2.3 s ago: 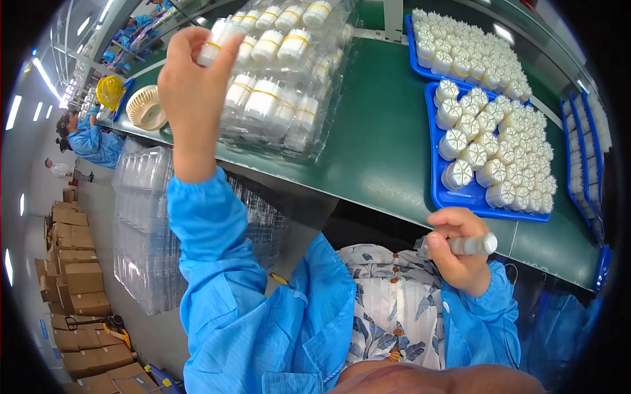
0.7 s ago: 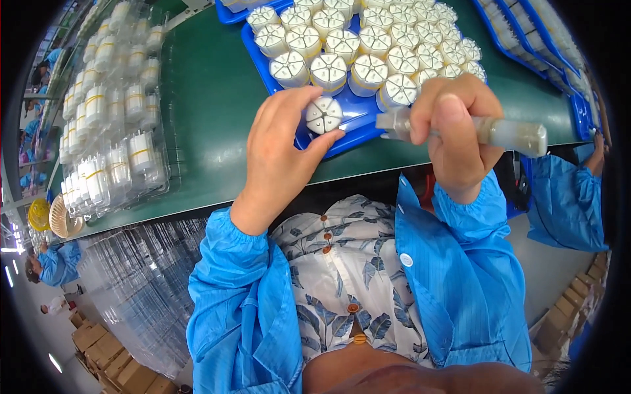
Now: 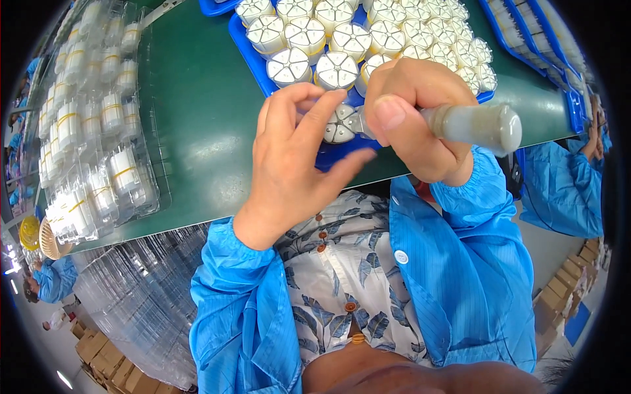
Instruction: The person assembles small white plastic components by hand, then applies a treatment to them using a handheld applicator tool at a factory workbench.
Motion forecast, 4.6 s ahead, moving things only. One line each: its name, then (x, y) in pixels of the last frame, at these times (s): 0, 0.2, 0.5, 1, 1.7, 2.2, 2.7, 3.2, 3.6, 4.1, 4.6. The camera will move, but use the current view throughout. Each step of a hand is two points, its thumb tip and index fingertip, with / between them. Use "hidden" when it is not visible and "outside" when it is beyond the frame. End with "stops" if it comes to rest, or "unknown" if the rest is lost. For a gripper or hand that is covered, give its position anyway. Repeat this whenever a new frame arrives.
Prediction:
handheld applicator tool: (439, 124) (468, 123) (438, 115) (448, 105) (428, 98) (425, 116) (425, 99) (421, 92) (490, 162) (425, 189) (415, 204)
rubber-banded bundle of white components: (338, 123) (339, 124) (337, 126) (332, 125) (330, 125) (329, 125) (334, 120) (332, 121) (308, 127) (103, 109) (48, 75)
left hand: (349, 146)/(344, 99) (344, 138)/(337, 96) (342, 144)/(337, 103) (344, 142)/(326, 88) (339, 141)/(322, 91) (339, 135)/(318, 93) (346, 143)/(325, 95) (339, 142)/(318, 97) (284, 126)/(286, 75) (87, 101)/(82, 64) unknown
right hand: (374, 109)/(386, 125) (417, 96)/(419, 119) (364, 94)/(378, 110) (391, 78)/(400, 104) (363, 82)/(375, 102) (358, 107)/(373, 117) (357, 94)/(365, 109) (351, 89)/(371, 102) (475, 165)/(462, 139) (365, 183)/(362, 166) (361, 193)/(355, 182)

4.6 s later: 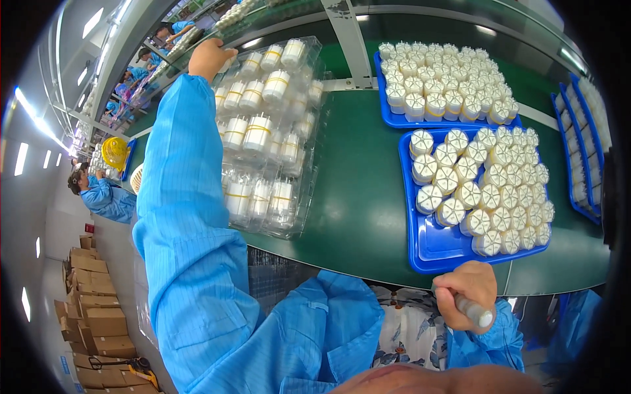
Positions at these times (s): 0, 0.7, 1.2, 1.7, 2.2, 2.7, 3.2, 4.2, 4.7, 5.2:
handheld applicator tool: (463, 304) (502, 289) (496, 263) (497, 261) (502, 258) (498, 254) (496, 244) (492, 245) (494, 242) (517, 273)
rubber-banded bundle of white components: (429, 198) (433, 225) (436, 246) (441, 246) (438, 242) (439, 243) (440, 242) (440, 239) (438, 238) (430, 237)
left hand: (233, 49)/(219, 43) (430, 211)/(442, 186) (436, 262)/(446, 232) (436, 255)/(454, 236) (436, 254)/(444, 228) (440, 253)/(447, 226) (437, 254)/(446, 224) (438, 254)/(441, 225) (435, 252)/(439, 224) (428, 240)/(428, 208)
right hand: (437, 289)/(439, 281) (484, 274)/(485, 276) (477, 242)/(476, 253) (473, 241)/(473, 248) (479, 240)/(479, 250) (474, 237)/(475, 249) (472, 230)/(471, 241) (462, 233)/(468, 242) (467, 229)/(469, 239) (517, 264)/(510, 262)

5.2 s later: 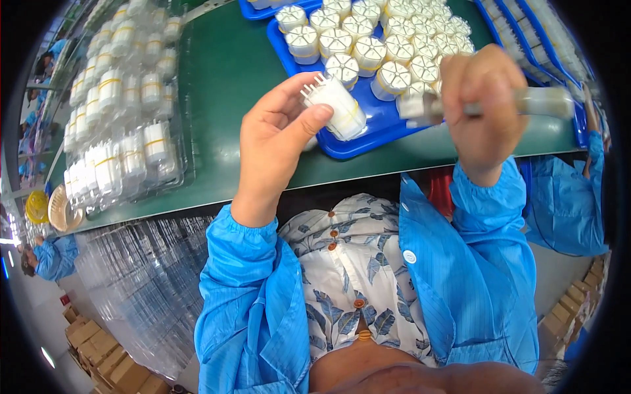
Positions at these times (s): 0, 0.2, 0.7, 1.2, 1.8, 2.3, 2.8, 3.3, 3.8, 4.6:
handheld applicator tool: (483, 105) (413, 128) (402, 171) (403, 167) (386, 228) (377, 277) (241, 281) (123, 268) (128, 264) (144, 227)
rubber-banded bundle of white components: (336, 108) (314, 104) (65, 51) hidden hidden hidden hidden hidden hidden hidden
left hand: (333, 110)/(320, 76) (305, 101)/(294, 68) (72, 40)/(55, 47) (70, 55)/(60, 60) (119, 265)/(102, 256) (100, 254)/(97, 256) (88, 251)/(89, 249) (83, 247)/(87, 246) (88, 246)/(98, 255) (68, 268)/(70, 266)
right hand: (479, 88)/(465, 95) (360, 133)/(361, 120) (353, 160)/(348, 157) (360, 166)/(353, 152) (345, 219)/(333, 219) (341, 275)/(335, 275) (236, 292)/(227, 288) (134, 269)/(108, 260) (138, 269)/(110, 255) (139, 239)/(116, 210)

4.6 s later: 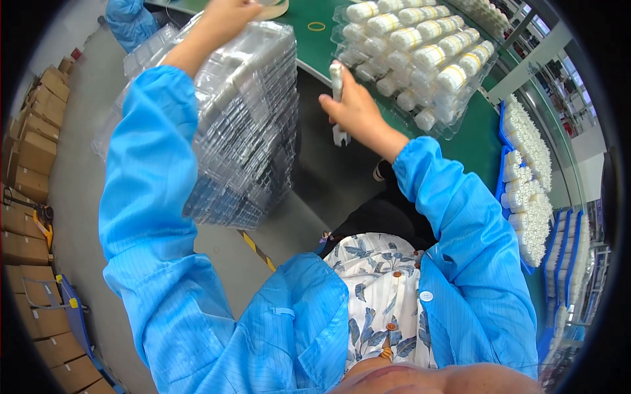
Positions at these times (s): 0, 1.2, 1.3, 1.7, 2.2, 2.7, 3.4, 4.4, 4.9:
handheld applicator tool: (338, 102) (508, 255) (507, 254) (504, 256) (526, 263) (516, 244) (531, 238) (545, 235) (542, 231)
rubber-banded bundle of white components: (513, 198) (513, 198) (513, 198) (513, 198) (513, 198) (509, 205) (503, 215) stops
clear plastic blister tray: (182, 69) (480, 57) (479, 56) (439, 43) (406, 29) stops
left hand: outside/(250, 4) (453, 90)/(446, 49) (450, 109)/(448, 66) (441, 84)/(443, 70) (513, 174)/(516, 159) (512, 212)/(521, 191) (497, 223)/(514, 210) stops
right hand: (323, 99)/(339, 65) (490, 248)/(513, 216) (489, 247)/(512, 214) (484, 247)/(506, 214) (518, 250)/(522, 248) (513, 233)/(513, 237) (528, 219)/(524, 230) (542, 216)/(536, 227) (536, 212)/(531, 222)

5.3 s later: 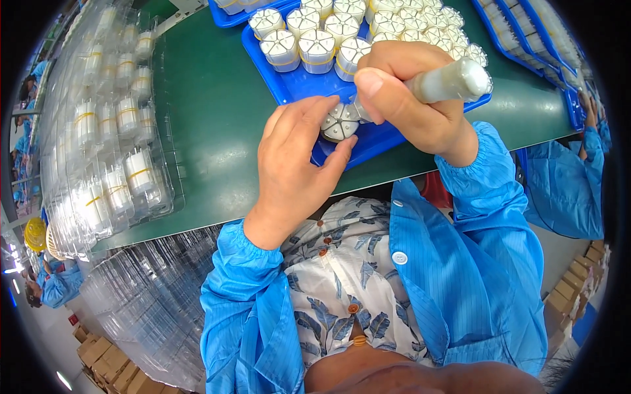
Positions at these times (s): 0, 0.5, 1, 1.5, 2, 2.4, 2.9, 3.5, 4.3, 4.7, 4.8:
handheld applicator tool: (420, 91) (422, 77) (429, 73) (409, 85) (392, 88) (474, 101) (456, 161) (458, 190) (473, 125) (445, 116) (438, 111)
rubber-banded bundle of white components: (339, 122) (333, 119) (331, 118) (327, 118) (326, 120) (326, 122) (251, 201) (68, 216) stops
rubber-banded bundle of white components: (280, 49) (280, 49) (280, 49) (280, 49) (280, 49) (280, 49) (280, 49) (280, 49) (314, 102) (344, 128) (343, 130)
left hand: (347, 140)/(335, 100) (341, 137)/(323, 99) (339, 134)/(316, 96) (337, 131)/(313, 90) (339, 136)/(312, 93) (318, 140)/(303, 80) (239, 235)/(188, 145) (74, 219)/(57, 220) (325, 111)/(321, 76) (348, 142)/(351, 106) (349, 144)/(353, 106)
right hand: (361, 84)/(382, 101) (362, 68)/(383, 92) (368, 66)/(389, 92) (349, 80)/(374, 95) (332, 89)/(356, 99) (459, 62)/(456, 103) (435, 131)/(425, 158) (438, 163)/(438, 181) (435, 98)/(436, 118) (391, 94)/(407, 116) (386, 89)/(398, 118)

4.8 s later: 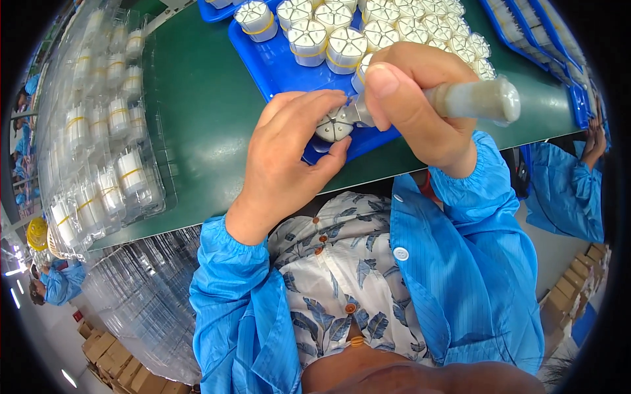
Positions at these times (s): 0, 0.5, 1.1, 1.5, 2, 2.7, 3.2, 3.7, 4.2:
handheld applicator tool: (434, 104) (437, 88) (438, 88) (410, 90) (408, 73) (411, 84) (382, 74) (464, 159) (466, 165)
rubber-banded bundle of white components: (333, 125) (332, 121) (330, 119) (328, 117) (318, 114) (315, 117) (304, 115) (64, 283) hidden
left hand: (341, 139)/(342, 99) (335, 134)/(324, 98) (339, 134)/(321, 90) (341, 133)/(319, 86) (334, 133)/(314, 83) (334, 132)/(307, 80) (317, 133)/(308, 84) (52, 298)/(33, 280) (82, 195)/(78, 186)
right hand: (373, 81)/(389, 112) (375, 59)/(389, 96) (371, 69)/(384, 86) (343, 81)/(362, 98) (336, 71)/(362, 87) (343, 75)/(359, 94) (334, 67)/(346, 78) (469, 131)/(458, 151) (446, 135)/(439, 157)

